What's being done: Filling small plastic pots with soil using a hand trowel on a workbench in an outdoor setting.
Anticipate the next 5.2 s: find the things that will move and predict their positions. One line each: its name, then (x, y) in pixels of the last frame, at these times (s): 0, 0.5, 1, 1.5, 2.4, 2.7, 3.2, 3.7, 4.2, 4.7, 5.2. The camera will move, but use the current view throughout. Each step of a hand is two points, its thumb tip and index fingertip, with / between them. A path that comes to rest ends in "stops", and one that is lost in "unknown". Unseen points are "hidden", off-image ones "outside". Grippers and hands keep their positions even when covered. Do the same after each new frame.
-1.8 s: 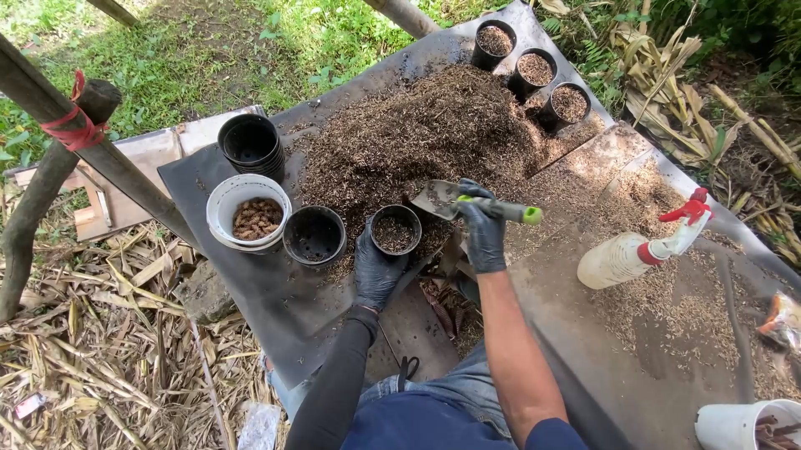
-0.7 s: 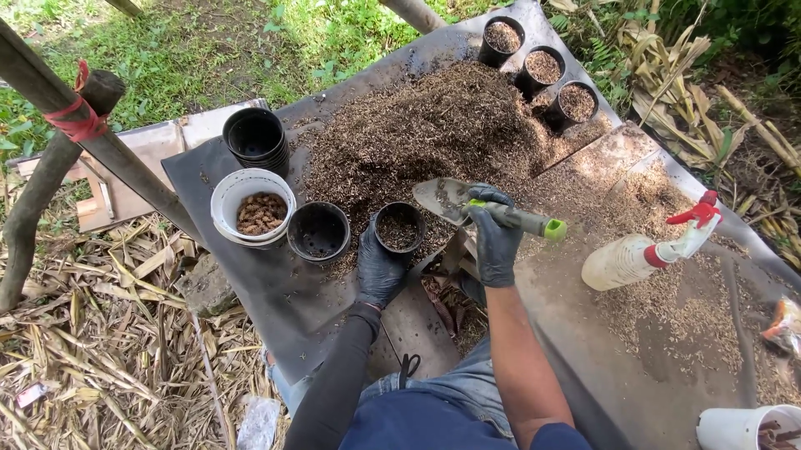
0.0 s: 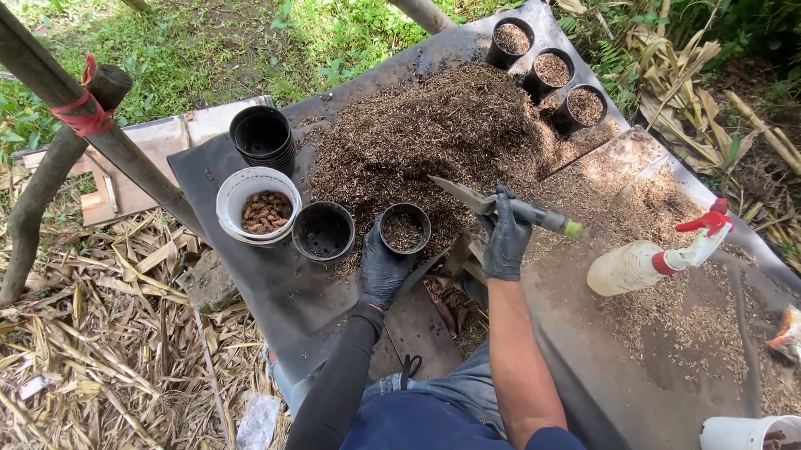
hand trowel with green and grey handle: (498, 204) (515, 206) (510, 198) (479, 226) (507, 216) (542, 211) (496, 202) stops
right hand: (502, 189)/(505, 187) (550, 204)/(556, 200) (541, 201)/(548, 201) (513, 218)/(520, 217) (530, 221)/(544, 216) (564, 216)/(579, 215) (514, 208)/(527, 202) (549, 212)/(560, 201) (325, 217)/(311, 207) (249, 193)/(261, 196) (262, 210)/(269, 204)

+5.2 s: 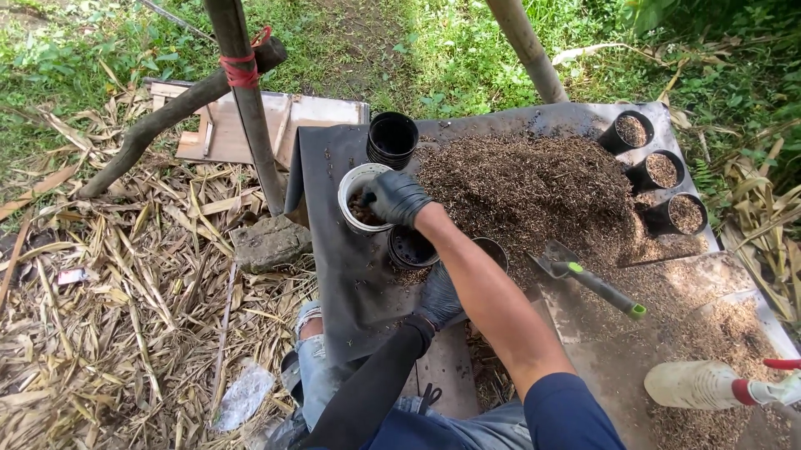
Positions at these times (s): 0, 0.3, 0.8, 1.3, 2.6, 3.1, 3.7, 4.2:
small brown seed: hidden hidden hidden (411, 200) (515, 236) hidden hidden hidden
right hand: (369, 200)/(374, 197) (370, 199)/(366, 195) (380, 183)/(378, 174) (412, 193)/(408, 179) (514, 245)/(517, 228) (479, 272)/(480, 271) (486, 268)/(488, 270) (488, 266)/(489, 269)

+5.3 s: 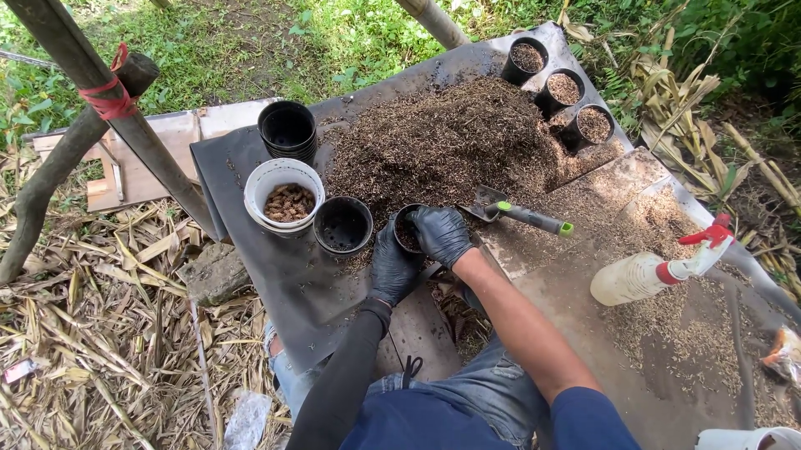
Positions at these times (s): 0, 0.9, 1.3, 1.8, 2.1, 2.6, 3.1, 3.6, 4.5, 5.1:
right hand: (416, 228)/(419, 227) (416, 226)/(414, 223) (415, 231)/(411, 223) (416, 226)/(415, 227) (416, 226)/(414, 225) (418, 229)/(417, 225) (430, 195)/(415, 200) (458, 183)/(447, 183) (489, 169)/(476, 160) (491, 207)/(487, 213)

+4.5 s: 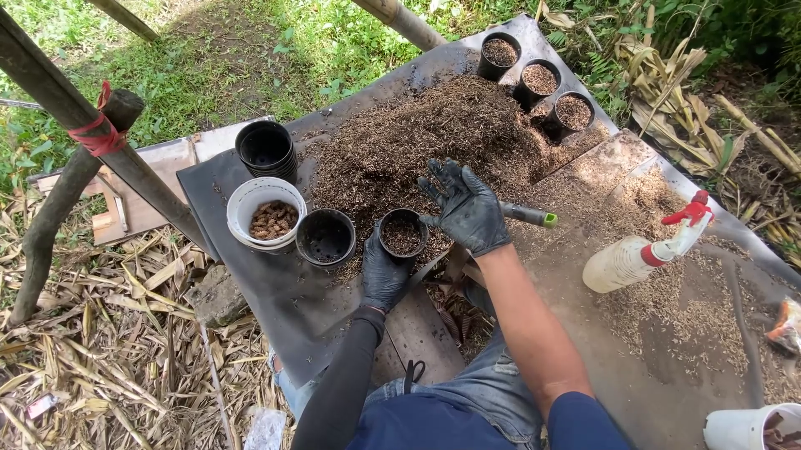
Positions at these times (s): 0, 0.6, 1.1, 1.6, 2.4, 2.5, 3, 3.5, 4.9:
hand trowel with green and grey handle: (503, 210) (503, 210) (503, 210) (503, 210) (487, 195) (494, 196) (518, 206) (495, 211) (487, 211)
right hand: (464, 169)/(451, 162) (471, 207)/(469, 213) (500, 225)/(506, 238) (515, 225)/(510, 226) (482, 184)/(488, 173) (491, 187)/(499, 175) (523, 195)/(525, 189) (496, 201)/(497, 191) (482, 204)/(479, 200)

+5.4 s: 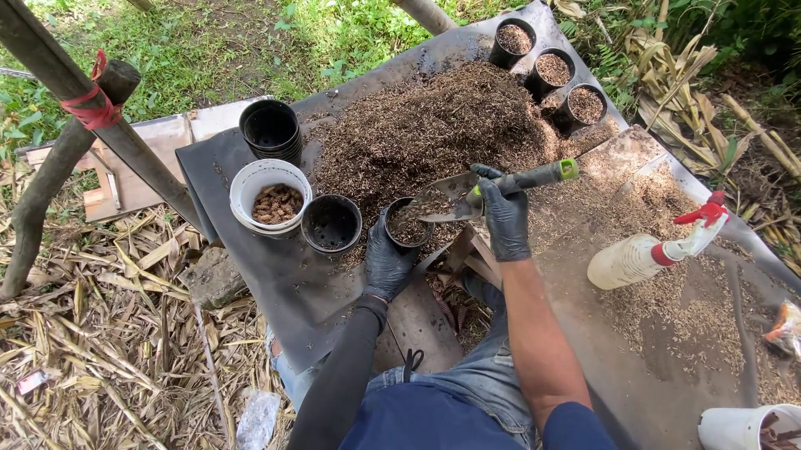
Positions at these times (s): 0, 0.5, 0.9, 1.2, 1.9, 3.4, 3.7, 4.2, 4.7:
hand trowel with green and grey handle: (483, 191) (495, 197) (528, 193) (505, 196) (504, 205) (515, 197) (530, 204) (500, 210) (485, 204)
right hand: (477, 185)/(475, 173) (487, 188)/(488, 185) (520, 181)/(525, 170) (497, 183)/(500, 176) (507, 195)/(505, 183) (508, 186)/(511, 175) (532, 193)/(534, 185) (503, 203)/(500, 189) (475, 199)/(478, 182)

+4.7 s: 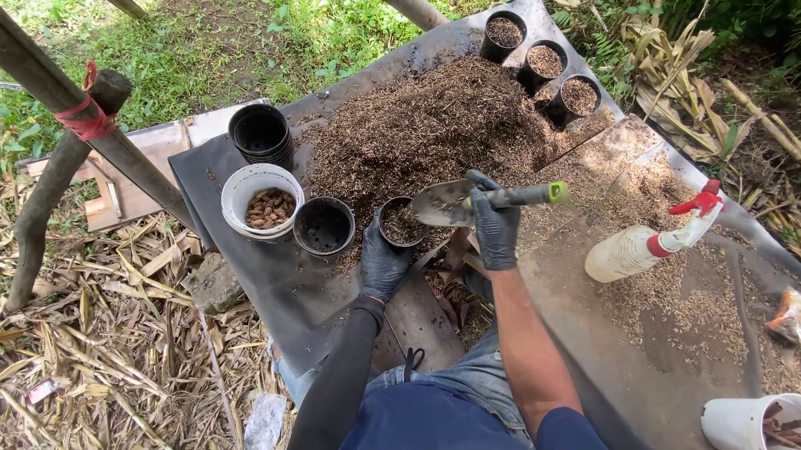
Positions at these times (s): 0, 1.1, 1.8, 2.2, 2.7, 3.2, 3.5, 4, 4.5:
hand trowel with green and grey handle: (477, 200) (530, 199) (482, 200) (481, 200) (496, 194) (507, 198) (494, 200) (500, 198) (483, 197)
right hand: (466, 195)/(468, 178) (535, 188)/(535, 178) (483, 191)/(482, 178) (467, 192)/(474, 170) (485, 184)/(489, 171) (513, 187)/(513, 175) (491, 190)/(490, 177) (493, 190)/(494, 168) (475, 185)/(480, 169)

